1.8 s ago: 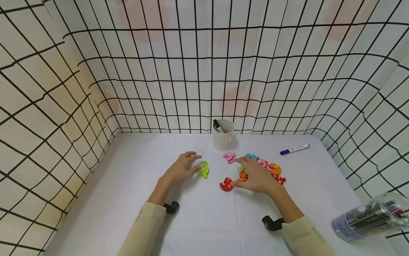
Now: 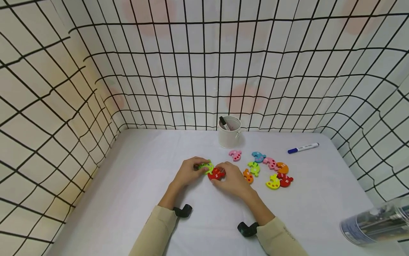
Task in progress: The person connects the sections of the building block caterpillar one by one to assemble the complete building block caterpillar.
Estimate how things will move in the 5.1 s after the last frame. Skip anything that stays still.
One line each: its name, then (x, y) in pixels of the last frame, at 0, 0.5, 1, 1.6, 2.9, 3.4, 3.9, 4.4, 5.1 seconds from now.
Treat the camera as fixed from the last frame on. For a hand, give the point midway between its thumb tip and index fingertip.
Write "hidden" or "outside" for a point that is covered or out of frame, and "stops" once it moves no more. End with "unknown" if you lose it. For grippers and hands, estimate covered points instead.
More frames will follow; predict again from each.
orange caterpillar block: (248, 176) (248, 176) (248, 176) (248, 175) (245, 179) (238, 179) (227, 179) (219, 179) (220, 178)
right hand: (217, 174) (216, 175) (217, 176) (241, 173) (244, 178) (237, 177) (226, 177) (220, 178) (220, 178)

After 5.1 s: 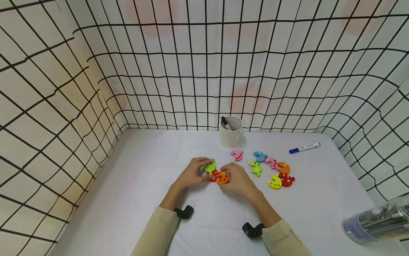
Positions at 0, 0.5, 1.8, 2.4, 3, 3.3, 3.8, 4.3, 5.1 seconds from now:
pink caterpillar block: (237, 155) (237, 155) (237, 155) (234, 162) (233, 167) (232, 169) (227, 172) (224, 175) (223, 175)
right hand: (222, 177) (221, 178) (239, 157) (237, 163) (235, 169) (234, 169) (229, 173) stops

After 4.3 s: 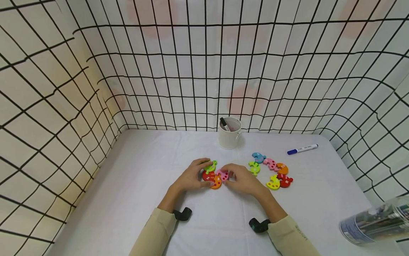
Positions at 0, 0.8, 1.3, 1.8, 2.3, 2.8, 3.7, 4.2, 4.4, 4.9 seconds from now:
lime green caterpillar block: (254, 169) (254, 169) (254, 167) (252, 170) (251, 170) (244, 168) (228, 169) stops
right hand: (224, 176) (227, 175) (254, 166) (254, 171) (252, 171) (245, 169) (229, 169) stops

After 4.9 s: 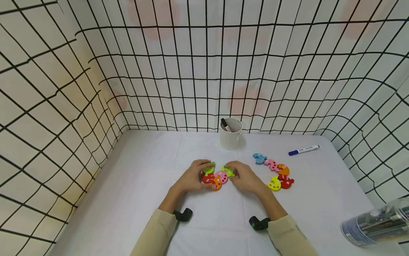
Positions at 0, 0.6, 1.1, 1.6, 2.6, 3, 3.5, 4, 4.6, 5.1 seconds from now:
blue caterpillar block: (259, 159) (259, 159) (260, 159) (258, 160) (248, 166) (241, 168) (235, 171) stops
right hand: (230, 171) (251, 163) (261, 159) (258, 159) (248, 164) (241, 168) (235, 169) (234, 172) (236, 172) (252, 174)

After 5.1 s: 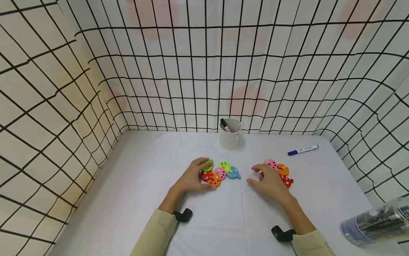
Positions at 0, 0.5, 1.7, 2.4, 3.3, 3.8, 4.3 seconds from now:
yellow caterpillar block: (275, 183) (275, 182) (265, 183) (252, 176) (240, 176) stops
right hand: (252, 174) (271, 179) (264, 181) (252, 175) (241, 176) stops

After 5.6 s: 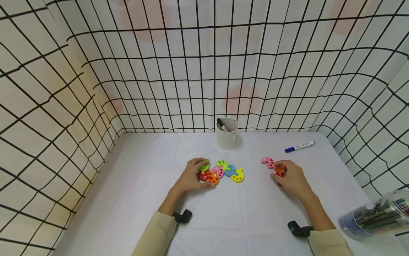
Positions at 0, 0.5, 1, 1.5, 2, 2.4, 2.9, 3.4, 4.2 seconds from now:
red caterpillar block: (281, 175) (283, 178) (281, 178) (273, 173) (259, 169) (250, 168) (242, 170) stops
right hand: (276, 169) (278, 177) (280, 179) (272, 174) (259, 171) (251, 169) (243, 171) (243, 173) (247, 172)

